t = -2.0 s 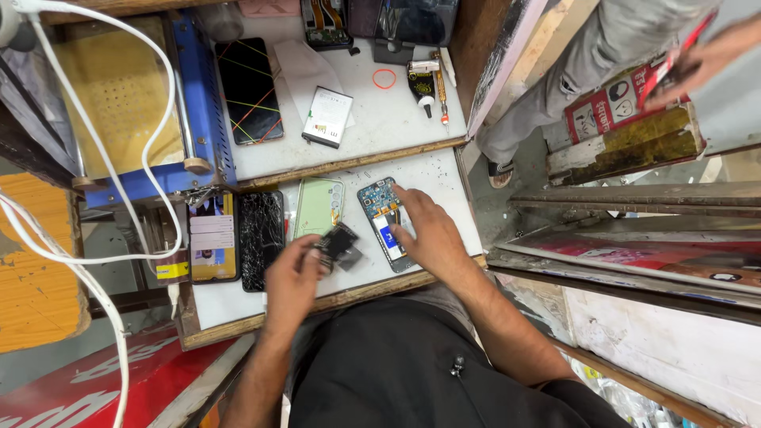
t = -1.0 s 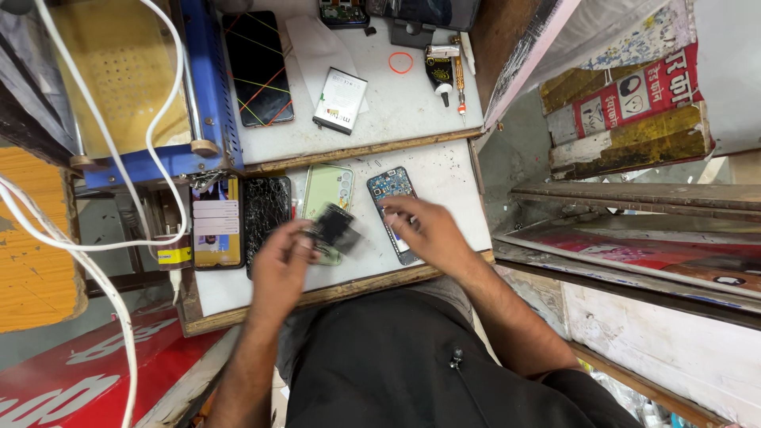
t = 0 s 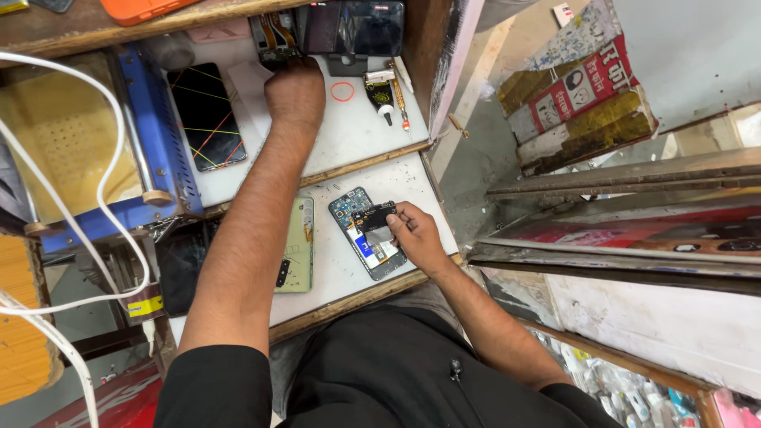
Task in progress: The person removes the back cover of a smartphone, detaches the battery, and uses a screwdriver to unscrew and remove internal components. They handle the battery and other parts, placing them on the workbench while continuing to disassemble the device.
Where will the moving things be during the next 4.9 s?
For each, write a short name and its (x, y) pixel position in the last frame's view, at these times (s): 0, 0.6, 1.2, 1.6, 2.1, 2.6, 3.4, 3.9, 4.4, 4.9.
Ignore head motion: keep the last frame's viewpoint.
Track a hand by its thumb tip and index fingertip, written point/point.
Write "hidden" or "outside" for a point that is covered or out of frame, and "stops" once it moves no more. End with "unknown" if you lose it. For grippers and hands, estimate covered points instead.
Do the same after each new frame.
black motherboard cover plate: (376, 221) (408, 206) (414, 203) (414, 203) (396, 202) (372, 193) (389, 192) (394, 185) (402, 183) (402, 183)
left hand: (309, 59)/(309, 50) (314, 80)/(319, 75) (244, 72)/(239, 52) (331, 146)/(326, 128) (382, 210)/(378, 198) (353, 201)/(350, 189) (376, 194)/(374, 189) (380, 186)/(373, 184) (401, 195)/(378, 182) (406, 199)/(382, 180)
right hand: (383, 213)/(379, 214) (418, 200)/(413, 201) (423, 197)/(418, 198) (422, 197)/(418, 198) (418, 204)/(418, 183) (405, 236)/(402, 179) (424, 232)/(424, 206) (415, 253)/(412, 206) unknown

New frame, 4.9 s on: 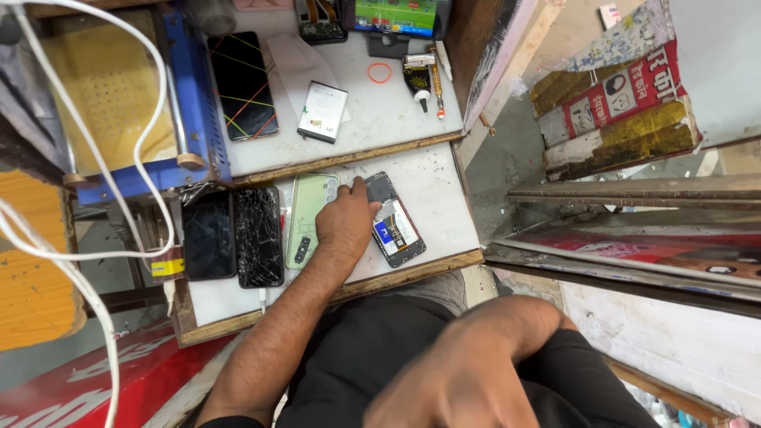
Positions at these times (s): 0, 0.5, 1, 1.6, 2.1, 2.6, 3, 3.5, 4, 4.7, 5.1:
opened smartphone with exposed battery: (392, 220) (389, 228) (393, 235) (397, 230) (390, 242) (389, 255) (390, 278) (398, 268) (397, 258) (426, 222) (396, 209)
black motherboard cover plate: (379, 189) (379, 198) (384, 225) (395, 224) (399, 214) (402, 227) (403, 243) (405, 239) (396, 248) (404, 200) (365, 206)
black phone with shattered screen: (259, 237) (259, 237) (259, 237) (259, 237) (259, 237) (259, 237) (259, 237) (259, 237) (259, 237) (255, 228) (244, 220)
left hand: (380, 207)/(355, 182) (380, 215)/(355, 192) (390, 234)/(377, 221) (397, 236)/(386, 217) (385, 233)/(383, 228) (377, 237)/(378, 237) (393, 253)/(385, 257) (399, 253)/(388, 257) (405, 260)/(390, 250) (304, 236)/(287, 213) (270, 247)/(256, 214)

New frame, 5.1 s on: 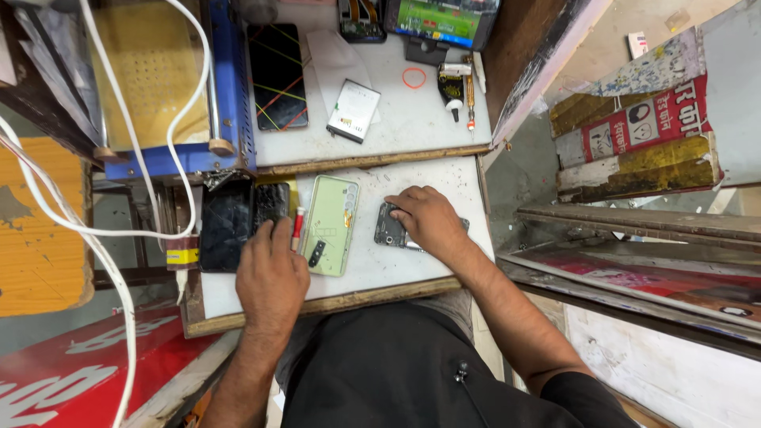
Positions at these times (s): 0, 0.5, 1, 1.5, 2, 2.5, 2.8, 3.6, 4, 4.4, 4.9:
black phone with shattered screen: (269, 224) (234, 243) (224, 239) stops
red precision screwdriver: (297, 229) (297, 229) (297, 229) (295, 225) (299, 229) (270, 236) (284, 243) (288, 243) (285, 248) stops
left hand: (288, 250)/(279, 217) (242, 272)/(233, 240) (288, 239)/(271, 221) (295, 234)/(281, 221) (302, 228)/(288, 229) (284, 230)/(258, 214) (302, 242)/(259, 210) (299, 239)/(257, 212) (297, 242)/(253, 216) stops
right hand: (392, 218)/(388, 198) (401, 249)/(404, 215) (398, 255)/(396, 215) (378, 253)/(381, 209) (377, 254)/(378, 214) (375, 254)/(374, 214) (373, 256)/(372, 217) (371, 257)/(369, 227) (326, 259)/(328, 251) stops

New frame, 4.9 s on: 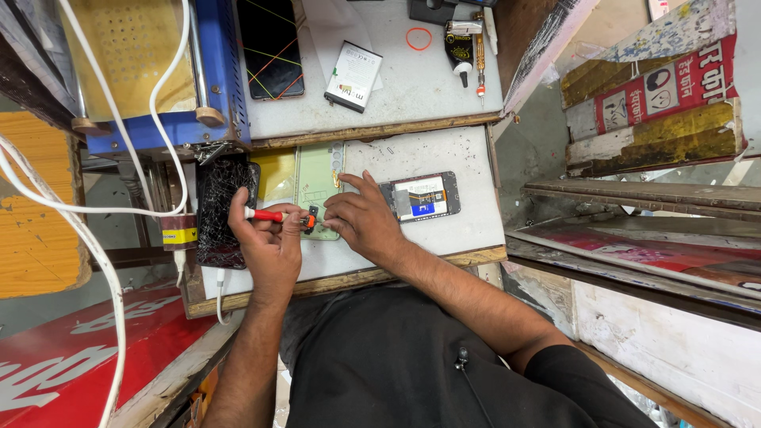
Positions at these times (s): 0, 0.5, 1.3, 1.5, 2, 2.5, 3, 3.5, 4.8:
red precision screwdriver: (277, 218) (298, 218) (334, 223) (332, 224) (326, 226) (336, 224) (354, 216) (357, 213) hidden
left hand: (295, 214)/(251, 189) (315, 218)/(285, 197) (349, 224)/(328, 202) (346, 224)/(320, 200) (341, 225)/(312, 201) (353, 223)/(327, 203) (369, 219)/(350, 195) (370, 215)/(355, 192) (375, 222)/(393, 203)
right hand: (327, 226)/(330, 218) (329, 223)/(330, 211) (359, 224)/(357, 212) (357, 229)/(361, 216) (353, 234)/(357, 222) (362, 236)/(363, 197) (386, 224)/(386, 181) (388, 222)/(389, 182) (391, 224)/(389, 189)

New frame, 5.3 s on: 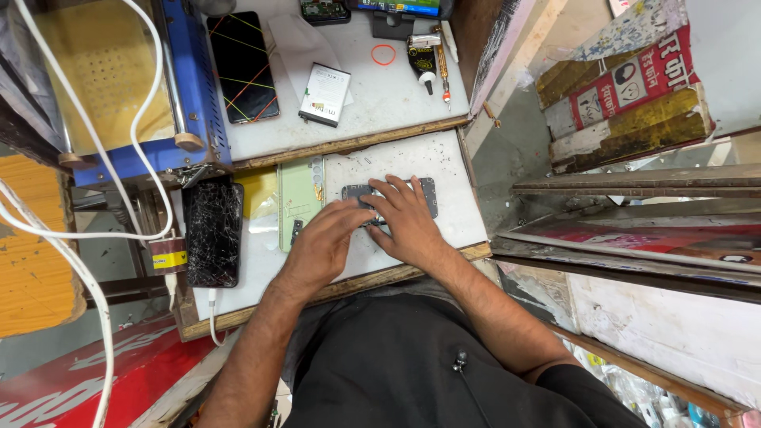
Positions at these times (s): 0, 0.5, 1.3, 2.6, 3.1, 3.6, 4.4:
red precision screwdriver: hidden hidden hidden hidden (347, 218) (288, 209) (287, 219)
left hand: (353, 229)/(366, 210) (353, 228)/(364, 207) (345, 236)/(364, 211) (351, 232)/(359, 210) (354, 221)/(348, 200) (303, 206)/(274, 186) (303, 221)/(272, 194)
right hand: (371, 232)/(365, 198) (371, 233)/(363, 199) (356, 226)/(350, 205) (355, 225)/(343, 191) (367, 235)/(361, 197) (391, 223)/(390, 195) (393, 218)/(389, 196)

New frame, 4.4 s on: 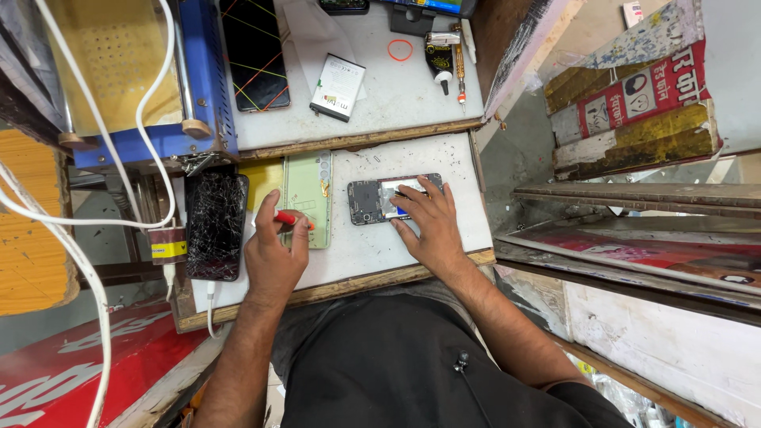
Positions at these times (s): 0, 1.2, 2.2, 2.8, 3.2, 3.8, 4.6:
red precision screwdriver: (289, 219) (272, 227) (272, 225) (284, 233) (298, 236) (342, 226) (344, 175)
left hand: (304, 221)/(275, 194) (293, 225)/(244, 198) (291, 224)/(242, 199) (305, 230)/(261, 212) (320, 233)/(284, 219) (359, 227)/(334, 207) (364, 174)/(342, 143)
right hand: (395, 223)/(392, 201) (320, 243)/(322, 236) (321, 239)/(312, 232) (322, 241)/(324, 236) (328, 238)/(328, 232) (360, 233)/(361, 225) (388, 214)/(387, 195)

